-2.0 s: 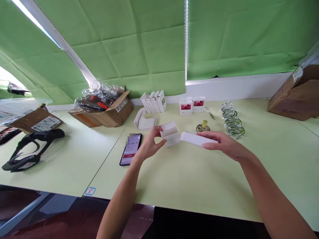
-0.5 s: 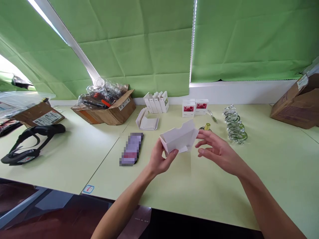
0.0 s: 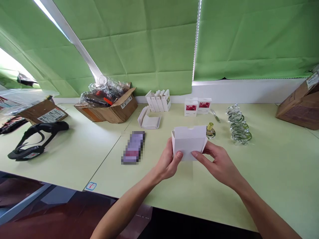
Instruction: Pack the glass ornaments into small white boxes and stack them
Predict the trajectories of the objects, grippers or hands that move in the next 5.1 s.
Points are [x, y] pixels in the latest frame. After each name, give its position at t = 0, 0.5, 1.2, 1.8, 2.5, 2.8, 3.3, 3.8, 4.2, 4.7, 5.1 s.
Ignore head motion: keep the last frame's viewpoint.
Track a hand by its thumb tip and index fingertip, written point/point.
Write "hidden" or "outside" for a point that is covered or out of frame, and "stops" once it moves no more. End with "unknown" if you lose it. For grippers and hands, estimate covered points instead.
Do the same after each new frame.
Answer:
small white window box: hidden [185, 141] [185, 146] [191, 151] [192, 153] [193, 153] [195, 152] [195, 150] stops
white cardboard insert: [189, 143] [217, 121] [204, 131] [200, 132] [200, 135] [201, 136] [198, 138] [196, 140] [194, 141] stops
left hand: [180, 153]/[181, 137] [181, 146]/[179, 133] [186, 149]/[186, 140] [189, 154]/[184, 141] [187, 152]/[185, 145] [187, 151]/[187, 146] [187, 151]/[185, 143] [187, 151]/[185, 135] [187, 150]/[189, 141] [183, 149]/[189, 149] [183, 148]/[189, 149]
right hand: [193, 151]/[187, 146] [215, 132]/[214, 125] [210, 134]/[208, 130] [200, 141]/[204, 135] [201, 142]/[204, 138] [200, 140]/[202, 135] [203, 141]/[203, 126] [202, 145]/[199, 143] [200, 149]/[193, 152] [215, 132]/[217, 127] [208, 132]/[208, 130]

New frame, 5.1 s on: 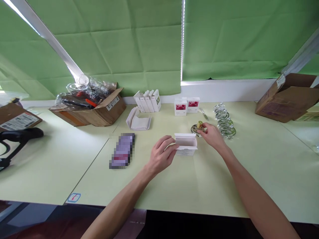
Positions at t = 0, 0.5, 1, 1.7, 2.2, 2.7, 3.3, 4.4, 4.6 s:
glass ornament with gold cap: [197, 129] [206, 124] [184, 137] [184, 140] [185, 139] [187, 139] [189, 139] [186, 142] [186, 142]
left hand: [174, 147]/[179, 147] [174, 147]/[180, 148] [174, 147]/[180, 147] [177, 148]/[179, 145] [187, 143]/[188, 142] [185, 144]/[186, 144] [187, 142]/[181, 146] [183, 144]/[181, 137] [180, 147]/[180, 139]
right hand: [198, 130]/[198, 128] [211, 126]/[214, 129] [190, 139]/[195, 143] [187, 144]/[189, 145] [185, 144]/[184, 145] [187, 144]/[184, 147] [193, 142]/[186, 142] [198, 140]/[191, 138] [195, 146]/[190, 144]

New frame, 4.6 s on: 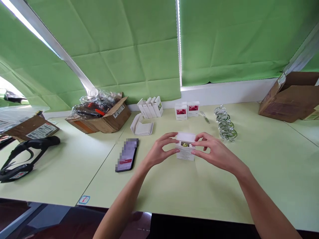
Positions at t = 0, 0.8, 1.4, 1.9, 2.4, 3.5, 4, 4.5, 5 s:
small white window box: [185, 148] [182, 150] [182, 150] [181, 150] [183, 150] [185, 145] [185, 146] [188, 140] [197, 119]
right hand: [193, 149]/[190, 148] [191, 147]/[187, 143] [190, 148]/[186, 143] [192, 148]/[184, 143] [192, 151]/[185, 146] [186, 154]/[186, 144] [193, 150]/[190, 142] [188, 143]/[194, 138] [199, 124]/[201, 118]

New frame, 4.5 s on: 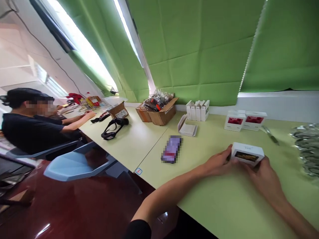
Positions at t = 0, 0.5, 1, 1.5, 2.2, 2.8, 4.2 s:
small white window box: [247, 155] [261, 133] [256, 124] stops
clear glass ornament bottle: outside outside outside outside outside outside [264, 162]
right hand: [241, 159]/[250, 156] [259, 140]/[263, 133] [258, 132]/[256, 127] [255, 132]/[260, 127] [256, 170]/[246, 168] [259, 172]/[249, 173] [268, 165]/[265, 160]

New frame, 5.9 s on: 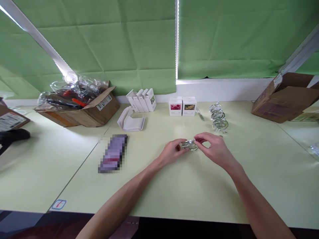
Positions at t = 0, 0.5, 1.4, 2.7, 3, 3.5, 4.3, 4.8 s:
right hand: [196, 141]/[194, 142] [194, 141]/[188, 141] [190, 139]/[197, 144] stops

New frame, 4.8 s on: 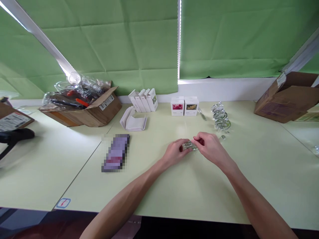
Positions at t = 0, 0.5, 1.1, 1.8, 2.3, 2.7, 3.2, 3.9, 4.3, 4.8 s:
clear glass ornament bottle: [189, 145] [189, 146] [188, 146] [190, 144] [192, 144] [191, 145] [189, 145] [193, 145] [206, 137] [205, 138]
small clear glass cap: [223, 137] [223, 137] [223, 137] [223, 137] [221, 136] [196, 137] [193, 140] [196, 139] [211, 131] [210, 130]
left hand: [192, 149]/[191, 143] [191, 149]/[191, 143] [191, 149]/[191, 143] [191, 149]/[190, 143] [191, 149]/[190, 143] [191, 149]/[191, 142] [192, 149]/[191, 143] [192, 150]/[192, 143] [189, 148]/[189, 142] [158, 124]/[157, 121]
right hand: [193, 139]/[197, 146] [193, 139]/[199, 146] [194, 139]/[200, 146] [196, 140]/[196, 136] [219, 137]/[217, 137] [198, 138]/[196, 133] [194, 142]/[189, 141] [196, 148]/[195, 145] [208, 139]/[209, 138] [217, 130]/[216, 128]

